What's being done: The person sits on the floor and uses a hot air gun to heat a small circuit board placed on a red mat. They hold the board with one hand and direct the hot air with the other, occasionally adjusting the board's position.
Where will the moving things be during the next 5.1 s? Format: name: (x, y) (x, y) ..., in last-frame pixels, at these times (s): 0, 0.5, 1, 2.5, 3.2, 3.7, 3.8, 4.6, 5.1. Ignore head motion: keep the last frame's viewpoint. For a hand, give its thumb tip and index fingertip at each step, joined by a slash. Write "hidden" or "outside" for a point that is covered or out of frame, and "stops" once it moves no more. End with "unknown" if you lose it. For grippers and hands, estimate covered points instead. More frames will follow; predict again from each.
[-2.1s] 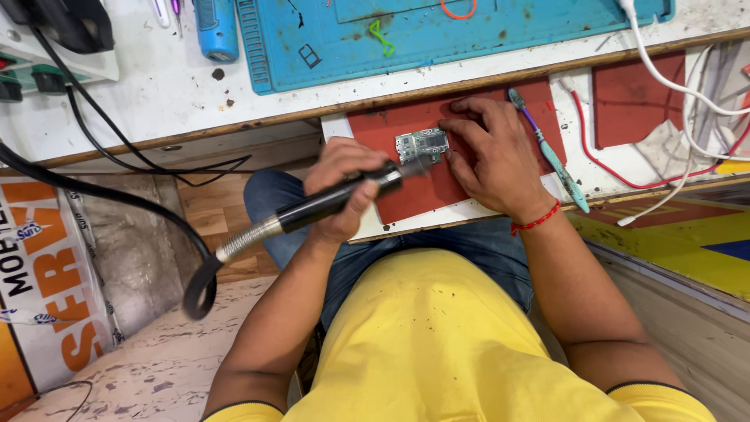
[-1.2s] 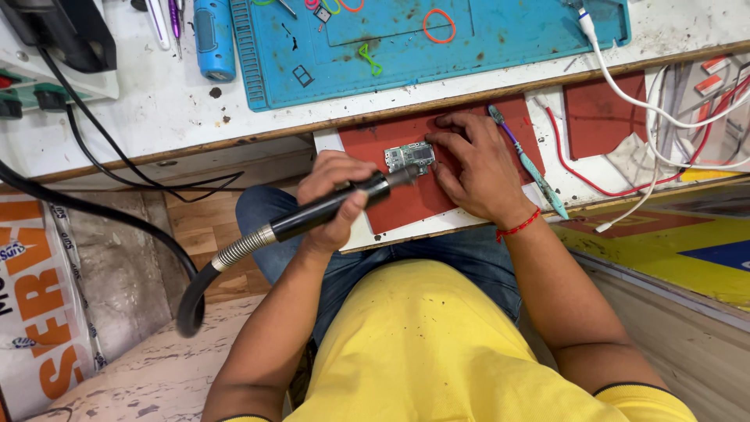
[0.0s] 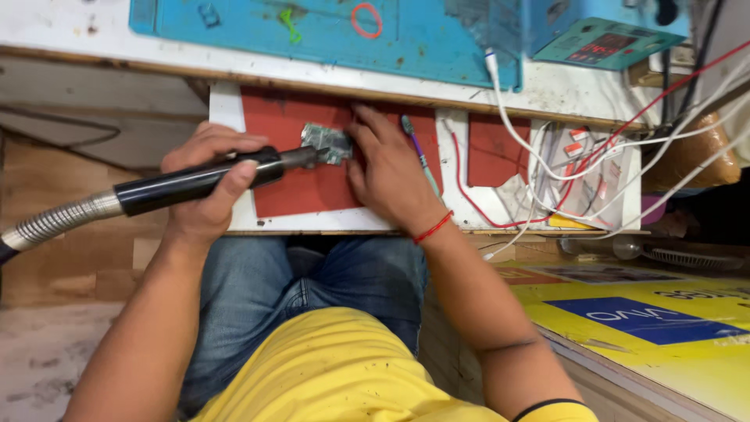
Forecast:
black hot air gun: (193, 183) (185, 179) (192, 181) (187, 181) (198, 186) (208, 180) (183, 168) (196, 175) (185, 165)
left hand: (247, 161)/(251, 143) (236, 153)/(243, 137) (246, 156)/(253, 147) (246, 155)/(246, 138) (254, 163)/(253, 142) (263, 166)/(264, 146) (254, 157)/(254, 138) (240, 156)/(246, 139) (237, 151)/(246, 137)
right hand: (343, 155)/(340, 117) (349, 148)/(318, 115) (341, 151)/(320, 121) (353, 154)/(329, 126) (350, 154)/(330, 124) (353, 155)/(330, 123) (356, 156)/(332, 123) stops

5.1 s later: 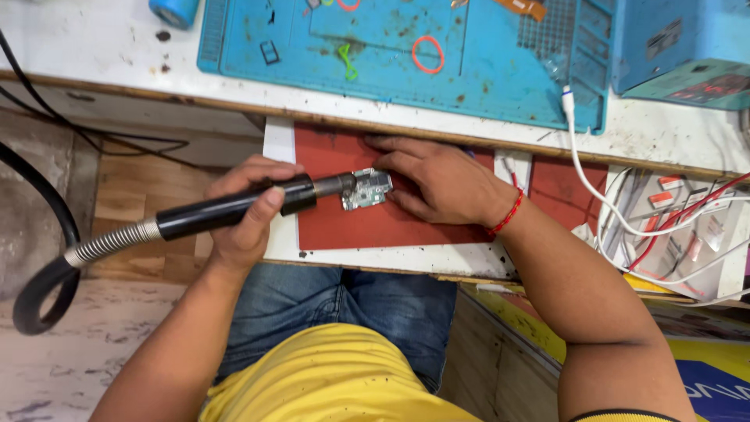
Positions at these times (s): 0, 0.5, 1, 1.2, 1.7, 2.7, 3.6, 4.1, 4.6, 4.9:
black hot air gun: (230, 209) (238, 223) (244, 230) (246, 233) (244, 231) (245, 222) (244, 230) (240, 218) (242, 224) (246, 239)
left hand: (278, 197)/(288, 180) (292, 210)/(299, 188) (297, 213)/(300, 190) (296, 213)/(300, 189) (296, 213)/(299, 188) (302, 219)/(306, 196) (303, 221)/(305, 196) (300, 215)/(302, 191) (304, 220)/(306, 193) (300, 220)/(300, 196)

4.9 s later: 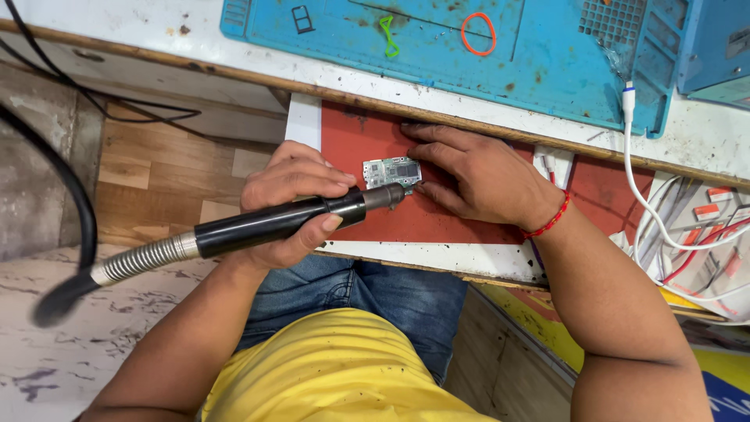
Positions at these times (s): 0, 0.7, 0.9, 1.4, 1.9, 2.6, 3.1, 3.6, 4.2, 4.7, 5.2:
black hot air gun: (274, 223) (275, 219) (278, 220) (271, 214) (271, 210) (269, 200) (266, 215) (279, 222) (273, 199) (258, 206) (275, 217)
left hand: (333, 207)/(332, 180) (335, 205)/(339, 181) (337, 206)/(340, 178) (331, 200)/(334, 173) (334, 207)/(340, 181) (335, 205)/(337, 176) (334, 214)/(338, 191) (338, 208)/(340, 185) (339, 199)/(338, 170) (322, 192)/(324, 168) (333, 206)/(337, 178)

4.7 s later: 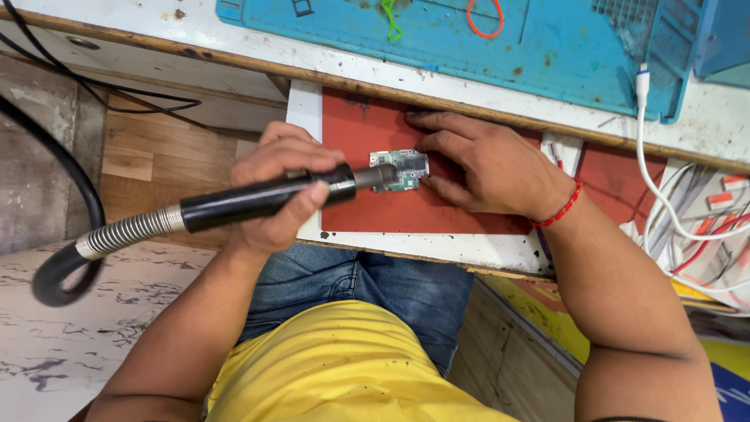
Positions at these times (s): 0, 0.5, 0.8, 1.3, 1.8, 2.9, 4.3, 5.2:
black hot air gun: (261, 199) (279, 210) (265, 192) (267, 199) (269, 204) (269, 195) (270, 208) (279, 206)
small green circuit board: (398, 170) (400, 168) (405, 170) (404, 172) (401, 169) (404, 173) (402, 171) (422, 179)
left hand: (326, 184)/(328, 160) (338, 198)/(341, 170) (331, 192)/(333, 167) (337, 202)/(339, 176) (338, 201)/(339, 174) (334, 200)/(337, 173) (334, 200)/(338, 175) (338, 202)/(338, 179)
right hand: (430, 184)/(421, 147) (431, 184)/(423, 147) (434, 187)/(422, 144) (436, 185)/(425, 148) (433, 184)/(423, 148) (435, 185)/(423, 148) (434, 186)/(422, 149) (418, 334)/(418, 299)

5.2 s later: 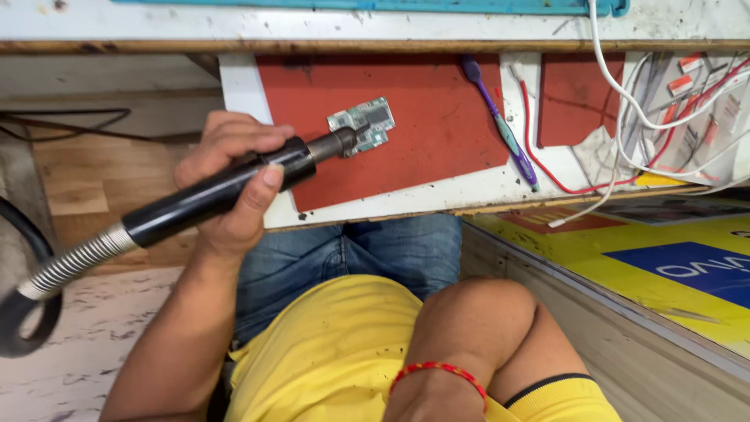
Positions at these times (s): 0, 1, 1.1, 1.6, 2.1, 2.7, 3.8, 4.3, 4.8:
black hot air gun: (216, 193) (222, 189) (228, 209) (211, 193) (210, 188) (204, 188) (204, 178) (208, 191) (223, 203)
small green circuit board: (362, 125) (351, 122) (347, 124) (348, 130) (352, 121) (349, 123) (361, 117) (353, 128) (347, 128)
left hand: (279, 172)/(274, 150) (287, 177)/(282, 148) (291, 183)/(287, 152) (283, 176)/(279, 148) (279, 173)/(276, 143) (271, 172)/(269, 139) (274, 164)/(271, 137) (275, 173)/(270, 141) (281, 177)/(278, 147)
right hand: (401, 284)/(392, 251) (389, 122)/(373, 83) (385, 126)/(372, 89) (382, 136)/(374, 97) (384, 132)/(370, 93) (384, 131)/(367, 92) (390, 127)/(385, 90) (383, 135)/(372, 99) (377, 141)/(367, 100)

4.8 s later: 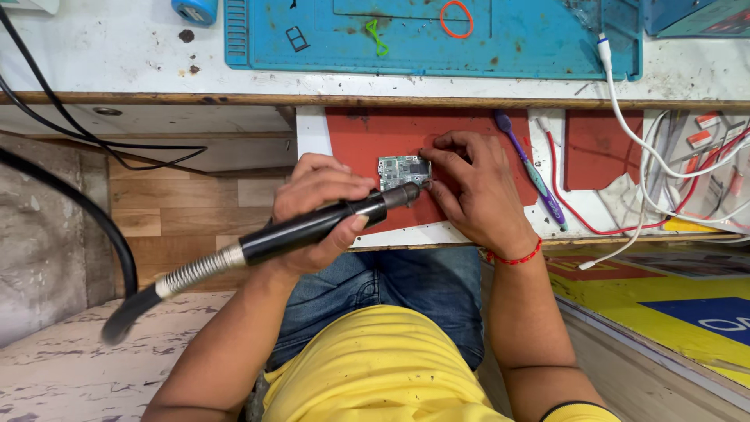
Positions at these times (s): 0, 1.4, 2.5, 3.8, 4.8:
black hot air gun: (309, 230) (297, 229) (312, 218) (289, 220) (303, 226)
left hand: (359, 211)/(356, 187) (356, 214)/(353, 189) (350, 214)/(352, 188) (344, 209)/(346, 186) (350, 199)/(350, 173)

